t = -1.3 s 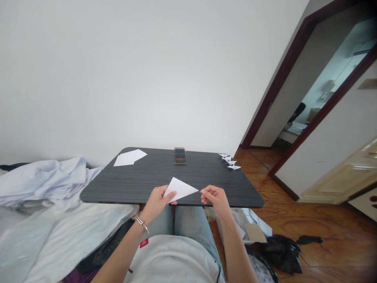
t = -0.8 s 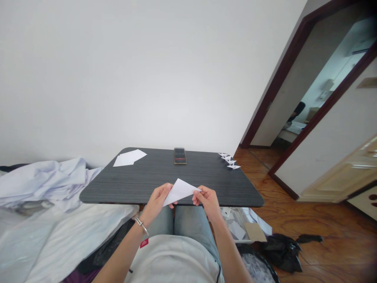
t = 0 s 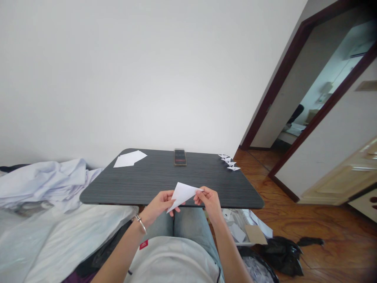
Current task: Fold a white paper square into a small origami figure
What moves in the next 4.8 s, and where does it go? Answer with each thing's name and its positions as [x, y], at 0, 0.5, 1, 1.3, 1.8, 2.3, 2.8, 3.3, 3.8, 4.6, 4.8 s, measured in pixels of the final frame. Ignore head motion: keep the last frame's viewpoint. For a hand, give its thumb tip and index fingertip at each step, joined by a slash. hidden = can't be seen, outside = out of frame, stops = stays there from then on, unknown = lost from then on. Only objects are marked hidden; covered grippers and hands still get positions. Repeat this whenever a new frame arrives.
left hand: [181, 201]/[185, 199] [178, 197]/[178, 202] [175, 196]/[178, 196] [175, 193]/[176, 194] [171, 189]/[168, 201] [166, 189]/[169, 176] [165, 197]/[175, 192] [168, 197]/[170, 196] [170, 198]/[172, 198] [174, 194]/[170, 199] [176, 193]/[169, 198]
right hand: [196, 190]/[195, 196] [198, 187]/[194, 183] [192, 198]/[192, 184] [189, 201]/[189, 190] [192, 195]/[192, 187] [195, 193]/[194, 185] [196, 193]/[193, 187] [199, 198]/[190, 198] [192, 201]/[189, 200] [192, 192]/[195, 200] [191, 192]/[196, 200]

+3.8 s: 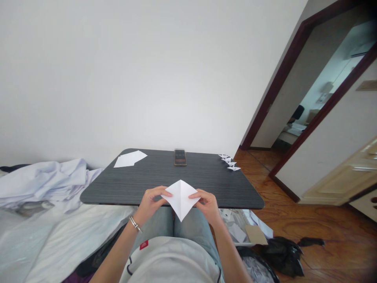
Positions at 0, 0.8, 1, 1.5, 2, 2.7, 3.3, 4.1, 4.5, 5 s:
white origami paper square: [181, 199] [184, 190] [183, 189] [181, 190] [183, 191] [185, 191] [184, 191] [187, 190] stops
left hand: [170, 198]/[172, 198] [174, 193]/[170, 199] [176, 193]/[169, 198] [181, 196]/[171, 188] [181, 195]/[171, 189] [180, 196]/[172, 185] [183, 198]/[172, 182] [184, 199]/[171, 184] [179, 194]/[173, 181] [178, 194]/[171, 200]
right hand: [192, 201]/[189, 200] [192, 192]/[195, 200] [191, 192]/[196, 200] [189, 194]/[191, 200] [190, 194]/[193, 203] [194, 195]/[196, 204] [188, 197]/[189, 203] [191, 196]/[192, 203] stops

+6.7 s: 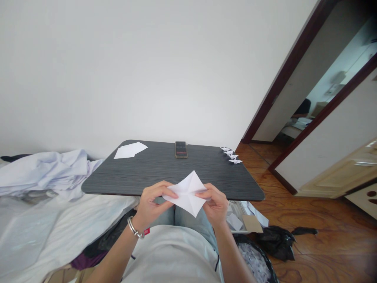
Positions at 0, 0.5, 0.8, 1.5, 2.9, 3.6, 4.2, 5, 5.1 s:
white origami paper square: [188, 193] [189, 195] [189, 193] [187, 186] [181, 193] [180, 191] [182, 188] stops
left hand: [175, 199]/[177, 198] [175, 201]/[171, 203] [175, 200]/[171, 203] [173, 197]/[170, 197] [182, 190]/[181, 175] [182, 187]/[182, 190] [184, 190]/[185, 188] [186, 194]/[186, 188] [185, 193]/[186, 189]
right hand: [197, 197]/[196, 199] [196, 197]/[195, 199] [197, 197]/[196, 199] [197, 195]/[194, 195] [190, 192]/[193, 200] [190, 190]/[191, 195] stops

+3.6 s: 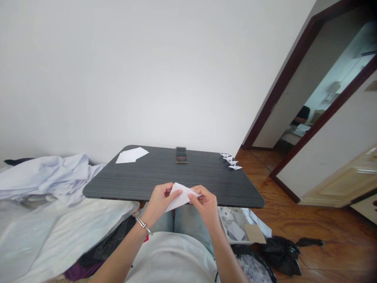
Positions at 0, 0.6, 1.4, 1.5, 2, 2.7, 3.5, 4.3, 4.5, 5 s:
white origami paper square: [180, 196] [182, 193] [183, 192] [183, 193] [183, 194] [181, 189] [181, 189] [181, 188] stops
left hand: [183, 192]/[182, 195] [184, 195]/[185, 193] [186, 199]/[187, 193] [185, 198]/[186, 194] [183, 192]/[184, 197] [179, 186]/[181, 192] stops
right hand: [190, 195]/[191, 200] [189, 194]/[188, 197] [190, 194]/[188, 198] [190, 194]/[188, 199] [190, 194]/[190, 200] [189, 192]/[189, 189] [186, 195]/[184, 202] [184, 196]/[184, 203] [186, 195]/[185, 203] [183, 199]/[183, 202]

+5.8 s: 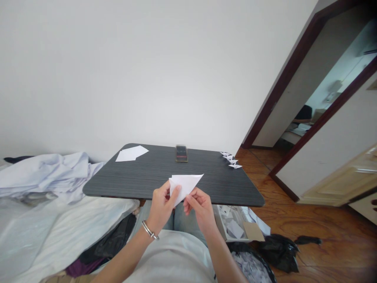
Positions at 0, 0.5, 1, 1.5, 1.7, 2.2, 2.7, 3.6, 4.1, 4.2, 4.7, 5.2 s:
white origami paper square: [183, 186] [183, 187] [182, 189] [179, 190] [179, 190] [182, 192] [181, 191] [181, 195] [182, 194] [182, 194] [183, 191] [183, 190]
left hand: [181, 187]/[182, 191] [181, 188]/[179, 181] [177, 186]/[175, 188] [177, 185]/[170, 183] [178, 186]/[172, 181] [177, 189]/[177, 188] [177, 186]/[171, 193] [181, 190]/[175, 195] [182, 188]/[178, 193] [182, 189]/[180, 193] [185, 195]/[183, 194] [184, 196]/[183, 194]
right hand: [187, 195]/[187, 202] [188, 193]/[189, 200] [188, 194]/[189, 200] [185, 194]/[186, 202] [184, 194]/[186, 202] [185, 193]/[184, 198] [189, 191]/[186, 190] [190, 191]/[190, 193] [191, 190]/[191, 194] stops

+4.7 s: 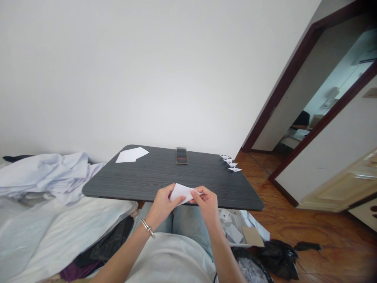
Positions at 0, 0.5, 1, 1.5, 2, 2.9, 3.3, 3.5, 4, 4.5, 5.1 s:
left hand: [185, 197]/[182, 196] [184, 198]/[183, 196] [183, 198]/[183, 196] [185, 200]/[184, 193] [185, 198]/[183, 191] [185, 200]/[182, 188] [185, 199]/[182, 190] stops
right hand: [191, 191]/[192, 196] [192, 191]/[192, 195] [192, 190]/[194, 195] [195, 190]/[199, 187] [198, 191]/[199, 186] [194, 191]/[195, 187] [199, 187]/[197, 184] [190, 192]/[191, 190] [190, 190]/[189, 197] [197, 187]/[194, 198] [208, 185]/[200, 188]

